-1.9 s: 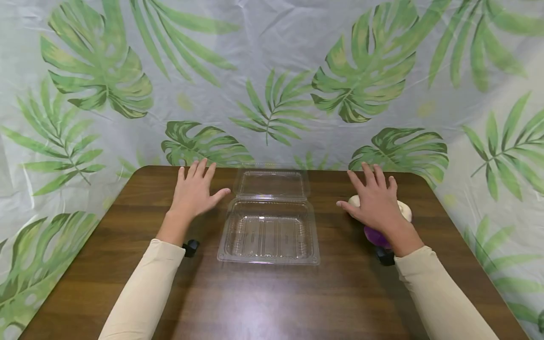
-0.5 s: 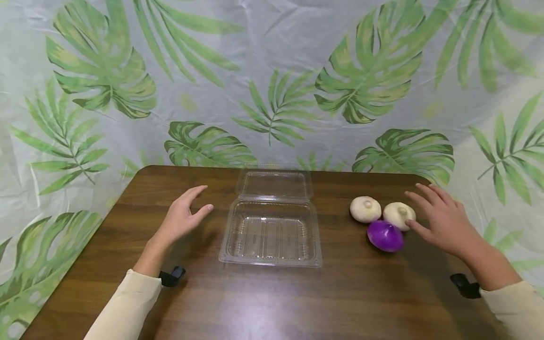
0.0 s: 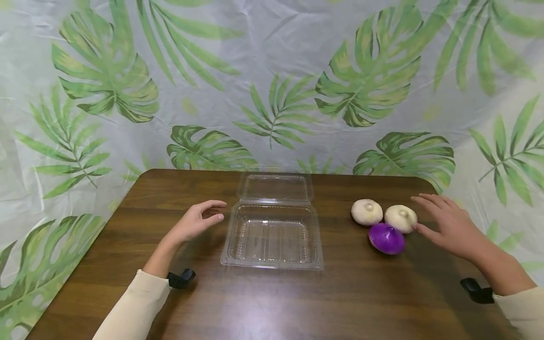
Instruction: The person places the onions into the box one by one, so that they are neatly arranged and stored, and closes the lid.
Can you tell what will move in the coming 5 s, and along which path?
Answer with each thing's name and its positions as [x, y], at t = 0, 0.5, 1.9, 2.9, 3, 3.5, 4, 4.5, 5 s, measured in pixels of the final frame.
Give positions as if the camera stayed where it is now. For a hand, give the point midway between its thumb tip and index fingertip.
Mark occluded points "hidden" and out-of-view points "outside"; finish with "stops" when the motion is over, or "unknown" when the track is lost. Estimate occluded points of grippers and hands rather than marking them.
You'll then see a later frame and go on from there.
left hand: [229, 209] [237, 211] [241, 212] stops
right hand: [412, 211] [411, 213] [420, 206] [424, 207] [424, 208] [411, 211] [404, 215] stops

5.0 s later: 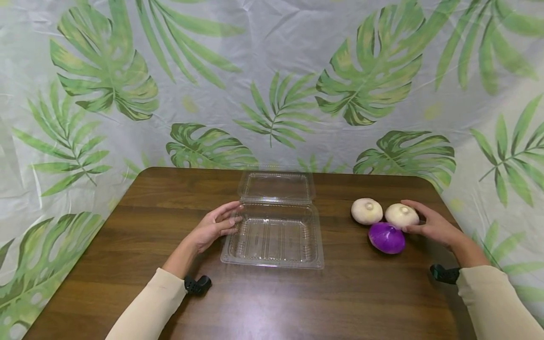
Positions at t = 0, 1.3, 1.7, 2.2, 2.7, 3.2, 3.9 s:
white onion: [402, 217] [418, 200] [422, 192] [421, 182] [410, 174] [390, 164] [366, 167]
right hand: [402, 213] [421, 195] [425, 188] [424, 179] [413, 172] [392, 164] [367, 166]

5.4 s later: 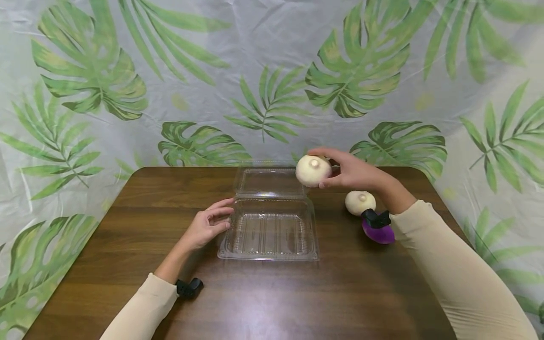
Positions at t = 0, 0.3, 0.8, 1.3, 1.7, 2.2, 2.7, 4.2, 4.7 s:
white onion: [314, 171] [299, 176] [285, 185] [279, 189] [270, 198] [265, 204] [253, 216] [253, 220] [256, 224]
right hand: [317, 169] [302, 175] [288, 183] [281, 186] [272, 195] [266, 202] [257, 212] [257, 217] [261, 219]

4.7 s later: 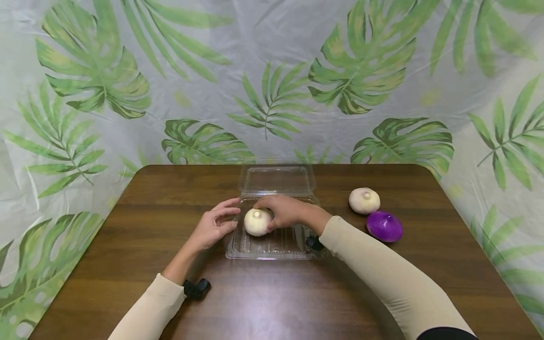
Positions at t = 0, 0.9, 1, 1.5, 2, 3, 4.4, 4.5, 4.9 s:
right hand: [263, 218] [260, 217] [260, 217] [266, 211] [295, 200] [390, 195] [388, 217] stops

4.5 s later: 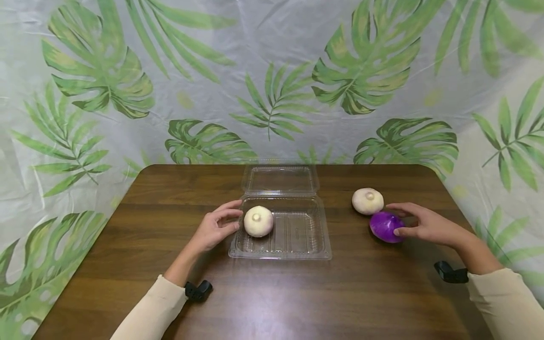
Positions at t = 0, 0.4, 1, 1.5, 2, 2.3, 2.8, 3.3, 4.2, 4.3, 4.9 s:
purple onion: [387, 227] [387, 227] [387, 227] [386, 227] [386, 228] [386, 227] [395, 214] [405, 189] [381, 182] [376, 181] [358, 180]
right hand: [391, 218] [391, 221] [390, 223] [389, 223] [386, 224] [388, 222] [397, 211] [405, 186] [379, 179] [376, 178] [358, 177]

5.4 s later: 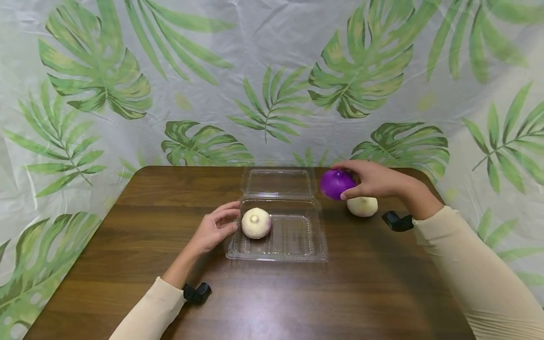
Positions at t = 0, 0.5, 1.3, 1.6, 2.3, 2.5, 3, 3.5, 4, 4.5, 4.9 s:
purple onion: [337, 184] [326, 183] [307, 202] [302, 208] [294, 226] [293, 228] [290, 233] [287, 234] [287, 236] [286, 239] [285, 240]
right hand: [338, 182] [327, 182] [308, 199] [303, 206] [295, 224] [294, 225] [292, 230] [290, 230] [289, 234] stops

